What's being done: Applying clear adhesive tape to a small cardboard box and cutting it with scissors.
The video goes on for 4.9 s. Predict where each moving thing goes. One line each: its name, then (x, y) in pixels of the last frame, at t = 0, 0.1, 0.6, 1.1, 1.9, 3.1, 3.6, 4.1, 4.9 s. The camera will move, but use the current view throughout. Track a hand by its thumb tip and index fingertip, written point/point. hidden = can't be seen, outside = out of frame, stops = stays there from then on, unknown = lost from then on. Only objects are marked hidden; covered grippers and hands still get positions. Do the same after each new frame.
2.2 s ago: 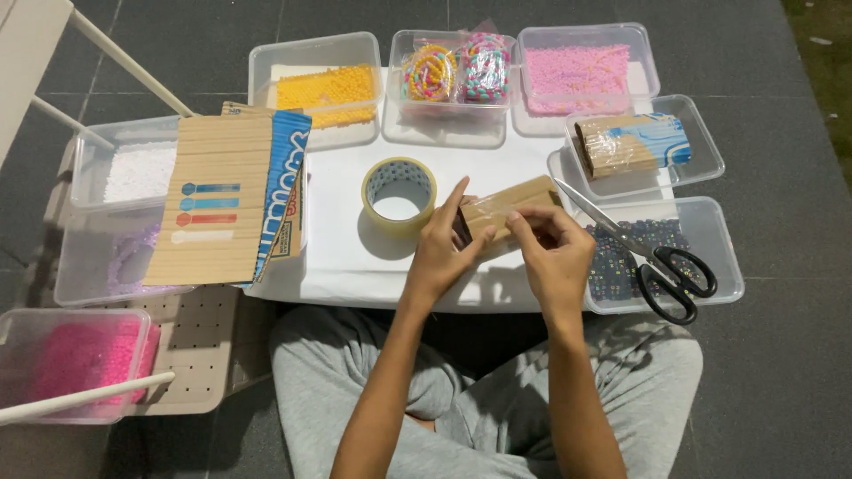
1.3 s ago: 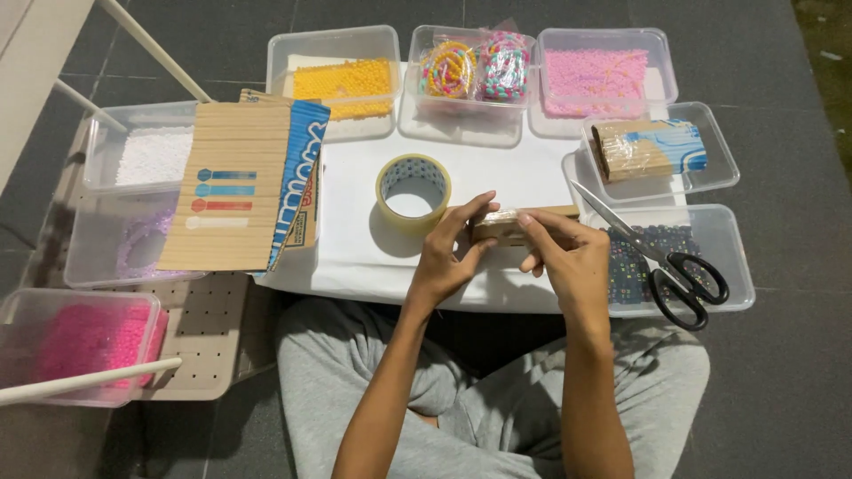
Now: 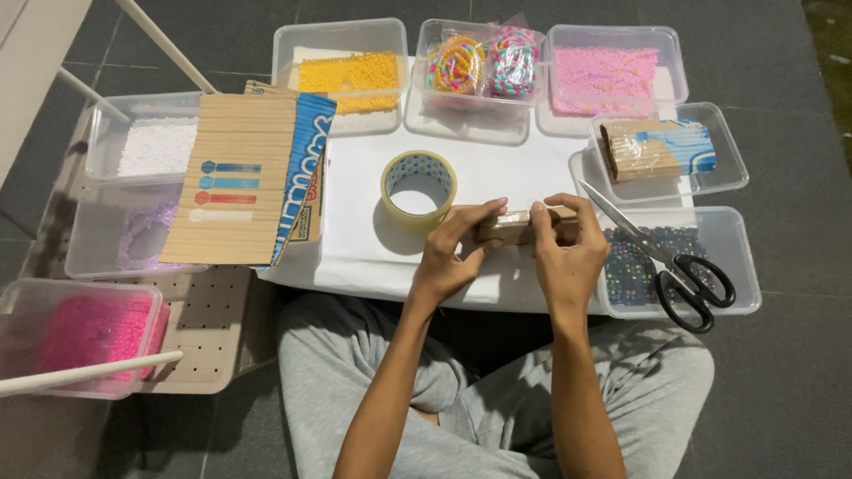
small plain brown cardboard box: (526, 225) (528, 225) (527, 231) (532, 232) (523, 222) (526, 218) (520, 222) (535, 208) (547, 215)
roll of clear tape: (418, 190) (418, 190) (418, 190) (418, 190) (418, 190) (418, 190) (418, 190) (418, 190) (471, 196)
left hand: (504, 242)/(504, 201) (505, 243)/(506, 201) (497, 241)/(509, 213) (489, 239)/(507, 219) (492, 238)/(504, 223) (496, 230)/(498, 211) (482, 229)/(500, 231) (507, 245)/(498, 225) (434, 217)/(451, 217)
right hand: (538, 209)/(545, 203) (539, 205)/(550, 201) (546, 226)/(530, 211) (522, 256)/(531, 222) (542, 214)/(548, 190) (528, 239)/(532, 209) (516, 259)/(514, 209) (524, 250)/(556, 190) (461, 238)/(466, 223)

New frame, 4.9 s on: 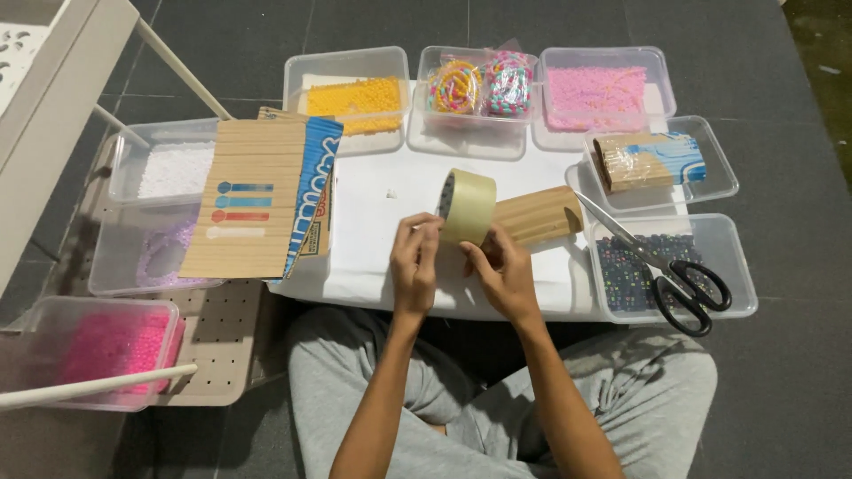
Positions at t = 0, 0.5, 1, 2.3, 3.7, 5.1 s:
roll of clear tape: (466, 208) (466, 213) (466, 215) (453, 226) (458, 206) (457, 212)
black-handled scissors: (658, 265) (658, 265) (658, 265) (658, 265) (647, 265) (565, 213)
left hand: (432, 227)/(448, 227) (468, 200)/(466, 194) (466, 175)/(464, 176) (460, 172)/(450, 160) (458, 187)/(456, 177) (462, 175)/(461, 167)
right hand: (458, 247)/(463, 233) (472, 259)/(467, 243) (477, 262)/(464, 241) (444, 266)/(457, 270) (620, 286)/(627, 261) (570, 284)/(594, 211)

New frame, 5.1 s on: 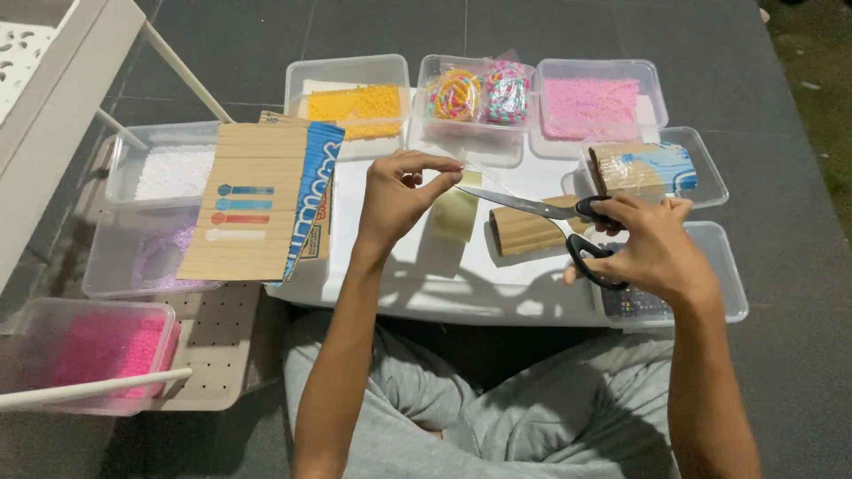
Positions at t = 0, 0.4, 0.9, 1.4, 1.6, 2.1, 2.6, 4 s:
roll of clear tape: (455, 213) (458, 215) (449, 212) (448, 197) (446, 200) (391, 176) (397, 184) (397, 184)
black-handled scissors: (562, 216) (548, 204) (536, 204) (556, 200) (588, 228) (634, 269) stops
left hand: (461, 176)/(460, 168) (467, 183)/(467, 171) (465, 171)/(462, 160) (432, 203)/(393, 181) (406, 187)/(392, 156) (452, 203)/(411, 145) (469, 222)/(437, 184) (486, 221)/(511, 196)
right hand: (566, 285)/(591, 213) (553, 260)/(573, 197) (548, 236)/(561, 203) (554, 228)/(573, 207) (574, 255)/(605, 247) (635, 300)/(664, 287) (654, 316)/(669, 290) (513, 244)/(508, 236)

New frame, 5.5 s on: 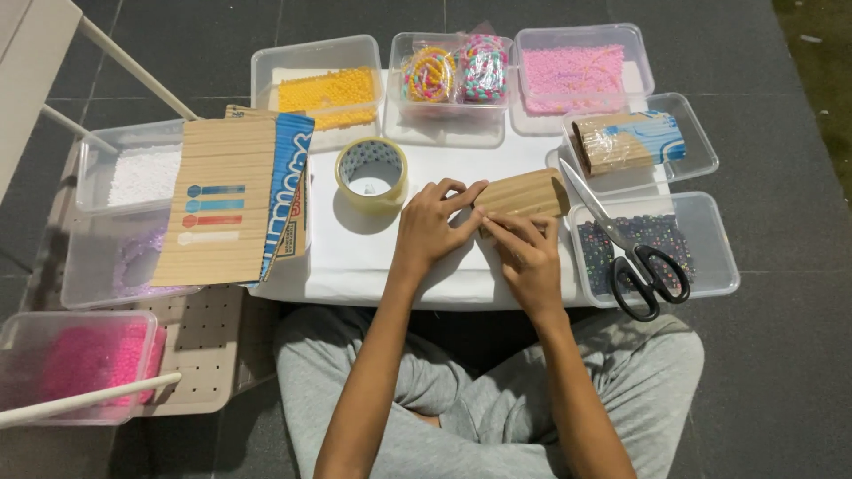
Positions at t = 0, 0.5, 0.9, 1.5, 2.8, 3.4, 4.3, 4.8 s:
small plain brown cardboard box: (520, 198) (516, 192) (517, 185) (514, 181) (507, 184) stops
roll of clear tape: (371, 177) (371, 177) (371, 177) (371, 177) (375, 180) (385, 179) (396, 189) (396, 189)
left hand: (484, 211)/(487, 187) (485, 225)/(486, 174) (466, 213)/(480, 175) (445, 221)/(458, 203) (369, 206)/(381, 204) (364, 207)/(384, 195) (423, 237)/(416, 247) (412, 248)/(407, 246)
right hand: (493, 238)/(480, 222) (486, 222)/(477, 206) (490, 215)/(480, 201) (501, 216)/(484, 201) (427, 218)/(423, 225) (445, 226)/(436, 236) (426, 262)/(423, 263) (461, 305)/(442, 277)

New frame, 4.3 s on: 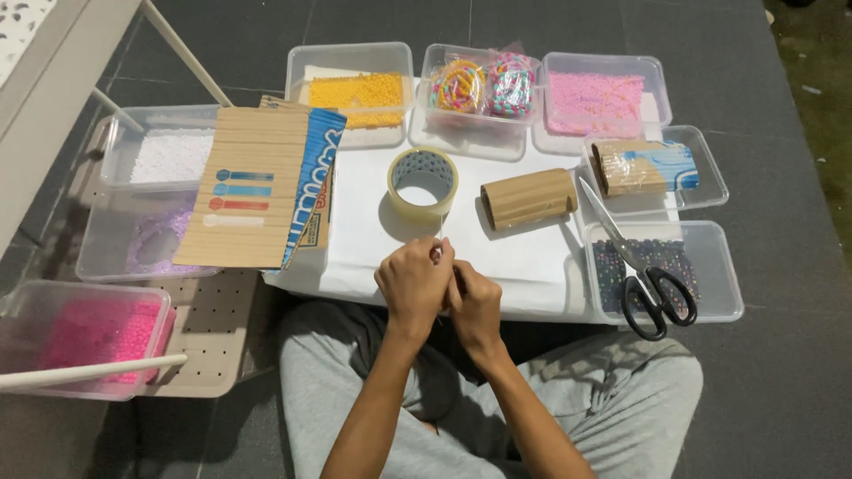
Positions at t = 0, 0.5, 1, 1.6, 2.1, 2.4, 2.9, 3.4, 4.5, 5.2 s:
black-handled scissors: (635, 263) (635, 263) (627, 268) (569, 329) (480, 304) (469, 290) (515, 312) (635, 254) stops
left hand: (444, 243)/(436, 251) (434, 252)/(428, 250) (429, 252)/(424, 251) (414, 255)/(405, 240) (409, 263)/(404, 261) (407, 263)/(403, 261) (403, 248)/(386, 232) (502, 258)/(502, 249) (504, 228)/(504, 219) (506, 220)/(518, 190)
right hand: (446, 267)/(443, 267) (480, 312)/(462, 283) (626, 311)/(652, 271) (548, 340)/(552, 298) (480, 319)/(484, 329) (459, 304)/(468, 311) (517, 363)/(520, 303) (626, 298)/(659, 268) (501, 231)/(507, 224) (545, 226)/(548, 223)

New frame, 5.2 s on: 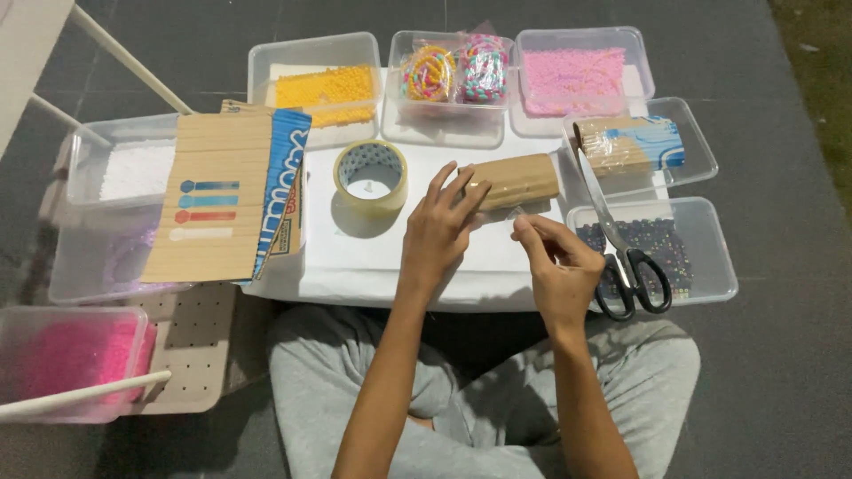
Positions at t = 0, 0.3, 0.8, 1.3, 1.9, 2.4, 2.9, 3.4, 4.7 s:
small plain brown cardboard box: (510, 184) (503, 194) (497, 216) (500, 220) (500, 214) (495, 220) (502, 212) (487, 197) (482, 195)
left hand: (480, 214)/(490, 182) (460, 191)/(465, 185) (476, 213)/(465, 200) (482, 222)/(470, 205) (482, 220)/(470, 204) (480, 225)/(472, 206) (466, 220)/(481, 209) (460, 223)/(471, 199) (404, 201)/(396, 188)
right hand: (516, 220)/(519, 216) (513, 223)/(514, 216) (512, 203)/(513, 201) (506, 209)/(508, 207) (501, 204)/(563, 184) (503, 222)/(487, 199) (496, 225)/(482, 217) (491, 228)/(486, 200) (475, 233)/(487, 198)

